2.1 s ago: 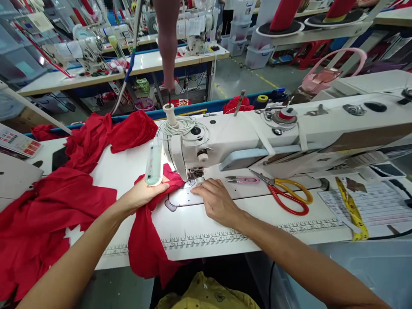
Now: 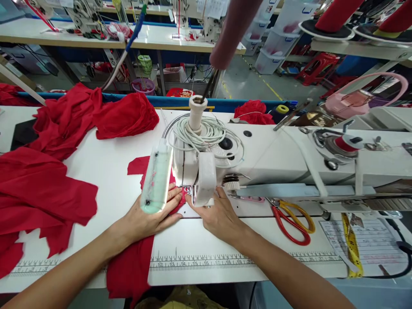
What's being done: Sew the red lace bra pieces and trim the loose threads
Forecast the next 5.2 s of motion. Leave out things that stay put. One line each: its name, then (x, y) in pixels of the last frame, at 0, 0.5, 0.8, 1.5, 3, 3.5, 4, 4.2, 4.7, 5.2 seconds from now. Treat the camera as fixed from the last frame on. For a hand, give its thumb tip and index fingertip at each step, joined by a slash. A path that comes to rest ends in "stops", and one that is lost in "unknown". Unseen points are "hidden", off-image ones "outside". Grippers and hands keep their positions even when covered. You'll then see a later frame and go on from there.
red lace bra: (138, 245) (143, 249) (141, 245) (151, 252) (146, 244) outside outside outside (180, 243) (177, 222)
left hand: (176, 214)/(182, 198) (180, 202)/(172, 209) (174, 192)/(166, 196) (190, 231)/(186, 202) (151, 218)/(157, 214) outside outside unknown
right hand: (205, 205)/(183, 196) (207, 205)/(192, 202) (203, 204)/(185, 196) (202, 213)/(189, 213) (196, 208)/(185, 203) outside outside outside (252, 274)/(242, 252) (144, 220)/(129, 217)

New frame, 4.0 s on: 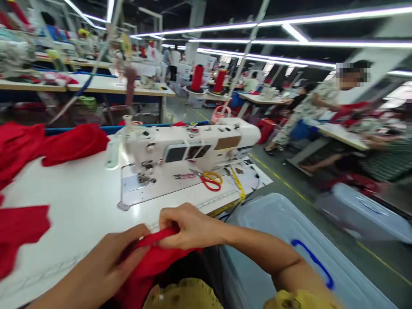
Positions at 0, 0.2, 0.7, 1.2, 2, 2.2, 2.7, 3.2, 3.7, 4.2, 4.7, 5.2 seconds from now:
red lace bra: (151, 257) (177, 261) (139, 205) (137, 200) (130, 197) (127, 196) (126, 197) (123, 194) (132, 198) (133, 199) stops
right hand: (162, 248)/(168, 237) (176, 256)/(185, 242) (187, 207)/(179, 198) (109, 212)/(94, 215) (104, 227)/(93, 209) (91, 214)/(75, 217) (90, 231)/(78, 210) (89, 228)/(88, 213) (108, 217)/(102, 219) (98, 213)/(103, 220) (103, 215)/(104, 223) (96, 218)/(106, 219)

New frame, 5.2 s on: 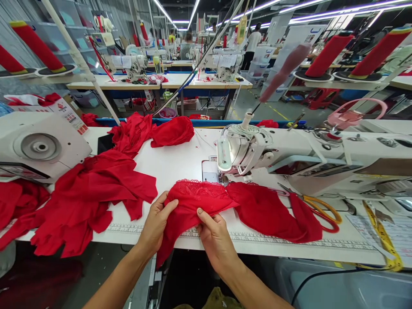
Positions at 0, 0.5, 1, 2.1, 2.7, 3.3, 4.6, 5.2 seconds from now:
red lace bra: (229, 203) (229, 204) (230, 204) (235, 205) (238, 204) (238, 202) (238, 204) (239, 206)
awl with pink handle: (282, 76) (282, 76) (282, 76) (282, 76) (282, 76) (282, 76) (278, 68) (237, 211)
left hand: (182, 198)/(180, 193) (189, 202)/(185, 193) (187, 200)/(184, 193) (201, 206)/(196, 199) (213, 220)/(203, 202) (214, 218)/(205, 201) (217, 211)/(205, 195) (225, 215)/(216, 197)
right hand: (198, 208)/(201, 210) (197, 211)/(199, 209) (196, 208)/(197, 201) (216, 225)/(211, 226) (212, 220)/(213, 224) (216, 223)/(216, 223) (280, 73)/(259, 95) (249, 208)/(228, 205)

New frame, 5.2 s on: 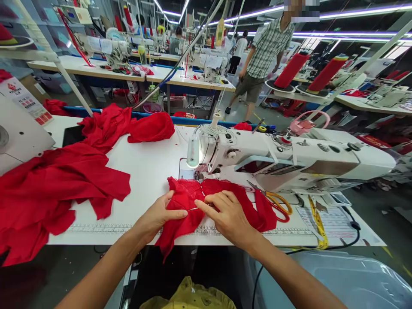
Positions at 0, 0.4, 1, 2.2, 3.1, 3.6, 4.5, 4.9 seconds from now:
red lace bra: (206, 202) (207, 200) (209, 198) (197, 214) (220, 206) (218, 206) (230, 207) (229, 206)
awl with pink handle: (205, 207) (205, 207) (205, 211) hidden (234, 213) (233, 209) (247, 236) (242, 238)
left hand: (191, 210)/(187, 194) (192, 212)/(189, 196) (192, 212)/(189, 195) (174, 227)/(176, 215) (206, 227)/(206, 225) (201, 223)/(196, 231) (225, 226)/(219, 231) (224, 229)/(223, 235)
right hand: (215, 204)/(196, 201) (215, 205)/(197, 202) (211, 208)/(194, 208) (176, 208)/(171, 208) (215, 214)/(217, 214) (220, 209)/(216, 202) (237, 227)/(232, 222) (234, 228)/(232, 234)

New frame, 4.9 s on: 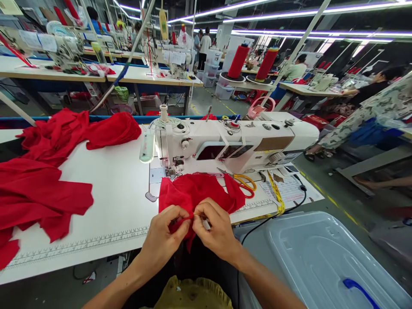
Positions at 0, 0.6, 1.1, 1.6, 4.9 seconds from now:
awl with pink handle: (206, 222) (205, 220) (211, 205) hidden hidden
right hand: (198, 215)/(196, 221) (192, 223)/(197, 216) (206, 203)/(203, 206) (191, 214)/(190, 220) (173, 140)/(163, 143)

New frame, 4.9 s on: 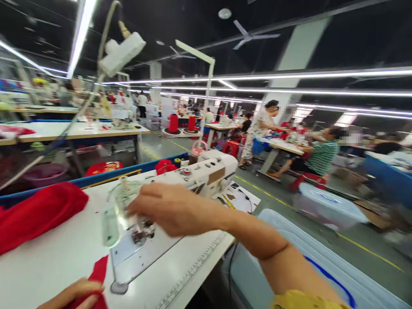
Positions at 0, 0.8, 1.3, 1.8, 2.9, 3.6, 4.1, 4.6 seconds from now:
right hand: (144, 213)/(134, 219) (112, 190)/(108, 198) unknown

